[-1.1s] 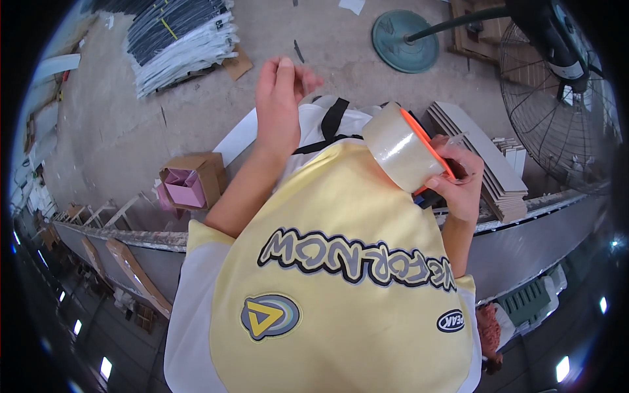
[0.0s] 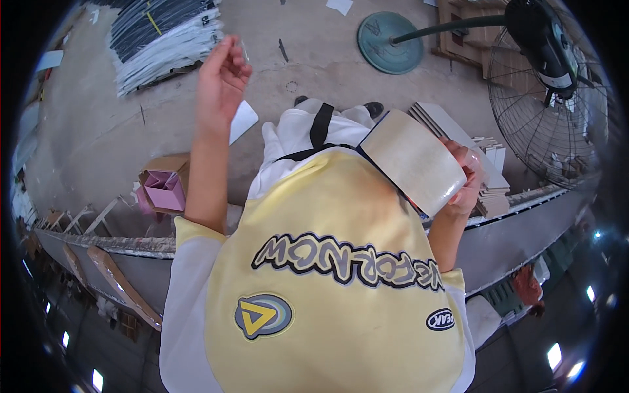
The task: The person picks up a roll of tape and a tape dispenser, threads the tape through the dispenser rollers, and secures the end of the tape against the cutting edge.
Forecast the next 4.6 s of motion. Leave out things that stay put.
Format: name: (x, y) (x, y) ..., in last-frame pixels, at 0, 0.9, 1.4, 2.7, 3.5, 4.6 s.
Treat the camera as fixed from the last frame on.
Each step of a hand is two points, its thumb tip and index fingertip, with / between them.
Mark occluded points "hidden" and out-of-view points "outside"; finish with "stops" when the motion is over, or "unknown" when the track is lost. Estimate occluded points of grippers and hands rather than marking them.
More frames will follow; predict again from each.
blue and orange tape dispenser with clear tape roll: (411, 165) (406, 210) (413, 194) (404, 201) (443, 214) (368, 106)
left hand: (222, 50)/(230, 37) (215, 69)/(203, 54) (218, 50)/(211, 44) (235, 54)/(230, 44) (437, 244)/(436, 201) (344, 162)/(338, 61)
right hand: (451, 204)/(443, 170) (456, 224)/(452, 207) (466, 193)/(458, 189) (452, 201)/(449, 189) (463, 188)/(455, 182) (428, 104)/(401, 86)

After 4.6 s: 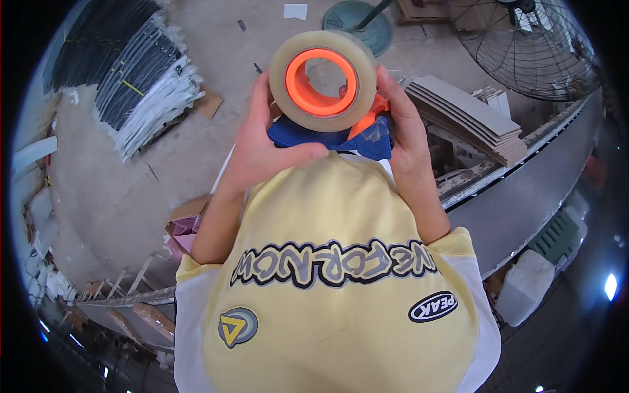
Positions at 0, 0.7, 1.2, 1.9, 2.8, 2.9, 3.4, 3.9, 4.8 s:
blue and orange tape dispenser with clear tape roll: (329, 95) (321, 101) (315, 135) (294, 131) (410, 117) (426, 121) (479, 162) (475, 192) (321, 222)
left hand: (324, 155)/(287, 66) (326, 150)/(281, 72) (307, 154)/(297, 59) (273, 136)/(278, 102) (388, 43)/(393, 47) (419, 59)/(420, 64) (504, 111)/(501, 116) (476, 156)/(472, 149) (356, 245)/(359, 238)
right hand: (386, 70)/(356, 64) (375, 73)/(347, 71) (333, 104)/(318, 103) (329, 138)/(328, 80) (410, 145)/(440, 93) (424, 148)/(457, 100) (466, 181)/(503, 157) (454, 197)/(497, 199) (320, 206)/(317, 235)

